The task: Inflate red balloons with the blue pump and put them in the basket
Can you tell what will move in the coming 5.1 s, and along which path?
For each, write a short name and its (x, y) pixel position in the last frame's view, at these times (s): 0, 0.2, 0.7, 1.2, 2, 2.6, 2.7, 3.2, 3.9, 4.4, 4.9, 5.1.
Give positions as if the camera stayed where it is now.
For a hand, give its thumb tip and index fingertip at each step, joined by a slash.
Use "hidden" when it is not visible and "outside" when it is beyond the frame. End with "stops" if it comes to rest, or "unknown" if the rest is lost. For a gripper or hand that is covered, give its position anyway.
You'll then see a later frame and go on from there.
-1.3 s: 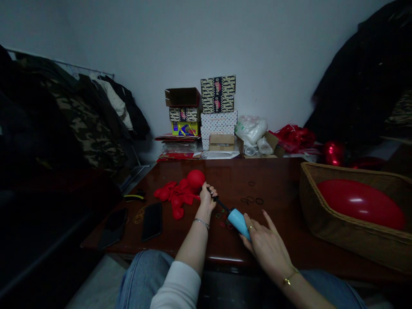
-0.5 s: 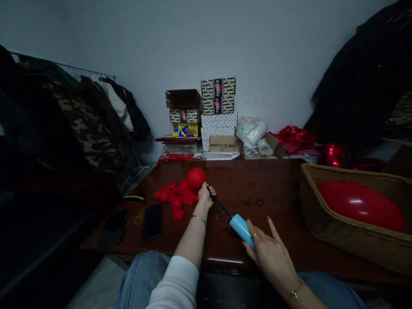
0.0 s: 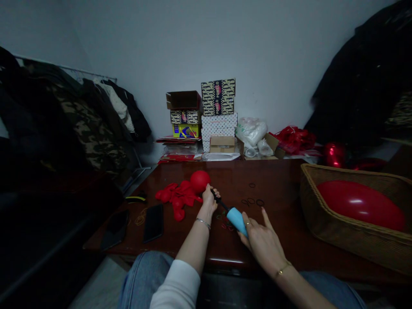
round red balloon: (200, 181) (201, 181) (190, 179) (198, 182) (194, 180) (202, 182) (201, 182) (194, 180) (203, 181) (194, 179) (204, 180) (204, 180)
blue hand pump: (236, 220) (230, 211) (239, 226) (235, 221) (246, 233) (231, 213) (230, 214) (248, 238) (228, 213) (246, 235) (234, 214) (230, 212)
left hand: (209, 183)/(211, 188) (212, 183)/(214, 189) (201, 179)/(203, 185) (208, 184)/(211, 190) (205, 182)/(208, 186) (214, 186)/(216, 191) (214, 186)/(216, 191) (206, 184)/(207, 187) (213, 186)/(215, 190) (206, 182)/(207, 186) (215, 185)/(218, 189) (215, 185)/(217, 189)
right hand: (241, 230)/(243, 214) (233, 221)/(236, 206) (246, 237)/(243, 219) (241, 231)/(240, 214) (253, 245)/(249, 225) (235, 223)/(235, 208) (234, 224)/(235, 208) (256, 250)/(251, 229) (232, 222)/(234, 206) (253, 247)/(250, 227) (237, 224)/(238, 209) (233, 222)/(235, 207)

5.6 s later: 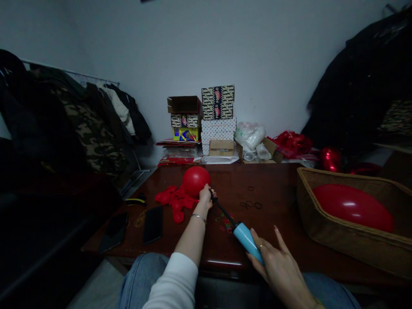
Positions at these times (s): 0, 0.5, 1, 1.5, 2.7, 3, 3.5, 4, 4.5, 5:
blue hand pump: (246, 239) (231, 217) (239, 230) (238, 227) (244, 233) (231, 215) (242, 230) (235, 223) (232, 218) (246, 234)
left hand: (208, 184)/(209, 188) (213, 187)/(216, 192) (209, 185)/(211, 189) (212, 188)/(214, 192) (210, 186)/(213, 190) (214, 187)/(217, 191) (206, 183)/(208, 187) (207, 186)/(210, 190) (210, 187)/(213, 191) (206, 186)/(208, 190)
right hand: (253, 250)/(250, 230) (235, 227)/(236, 211) (244, 240)/(243, 222) (243, 237)/(242, 220) (249, 243)/(246, 224) (234, 225)/(235, 209) (248, 242)/(244, 222) (240, 233)/(237, 216) (237, 230)/(236, 213) (251, 245)/(247, 226)

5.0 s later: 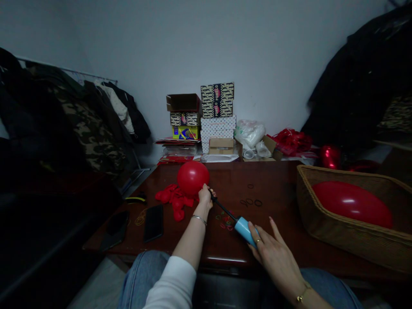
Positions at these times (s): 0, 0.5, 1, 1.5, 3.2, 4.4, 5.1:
blue hand pump: (247, 231) (230, 213) (249, 235) (236, 219) (236, 219) (232, 212) (253, 231)
left hand: (206, 184)/(209, 188) (211, 187)/(214, 190) (206, 183)/(209, 186) (210, 183)/(211, 187) (213, 188)/(218, 193) (212, 184)/(216, 190) (209, 181)/(213, 185)
right hand: (252, 242)/(248, 224) (233, 223)/(231, 207) (256, 247)/(250, 226) (241, 229)/(238, 212) (241, 229)/(239, 214) (237, 221)/(236, 206) (258, 244)/(255, 222)

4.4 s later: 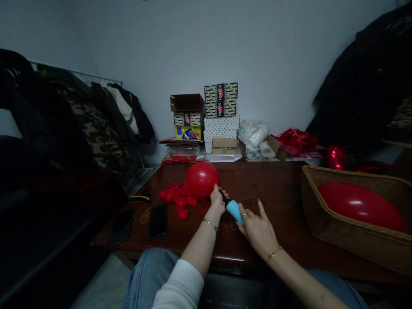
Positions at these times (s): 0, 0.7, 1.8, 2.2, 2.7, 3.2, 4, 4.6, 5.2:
blue hand pump: (236, 212) (256, 231) (255, 233) (242, 218) (238, 215) (254, 228) (238, 216) (255, 229) (236, 214)
right hand: (240, 221)/(239, 206) (262, 243)/(259, 221) (261, 244)/(258, 223) (247, 227)/(244, 210) (244, 224)/(243, 208) (259, 238)/(256, 218) (243, 226)/(242, 209) (261, 239)/(257, 219) (241, 223)/(240, 207)

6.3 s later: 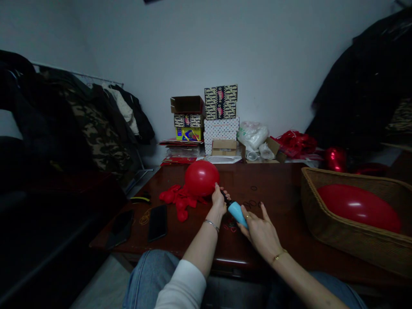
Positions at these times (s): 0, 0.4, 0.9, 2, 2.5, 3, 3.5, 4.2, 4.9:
blue hand pump: (238, 214) (247, 224) (256, 235) (256, 237) (243, 220) (249, 229) (255, 234) (246, 226) (255, 235)
right hand: (242, 222)/(241, 207) (251, 233)/(249, 215) (261, 246)/(258, 225) (261, 249)/(258, 227) (248, 228)/(246, 213) (254, 240)/(251, 220) (260, 244)/(256, 224) (251, 236)/(248, 217) (259, 246)/(256, 226)

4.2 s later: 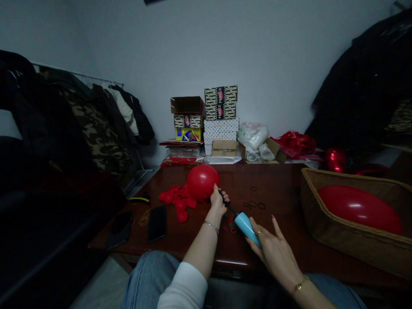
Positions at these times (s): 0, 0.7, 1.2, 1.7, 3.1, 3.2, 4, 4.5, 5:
blue hand pump: (246, 227) (255, 236) (243, 223) (261, 242) (262, 242) (260, 241) (252, 233) (258, 238) (240, 219)
right hand: (251, 237)/(248, 218) (259, 248)/(256, 227) (248, 232)/(247, 217) (266, 255)/(263, 233) (265, 256)/(263, 232) (264, 255)/(261, 232) (257, 246)/(254, 224) (262, 250)/(259, 228) (244, 227)/(243, 211)

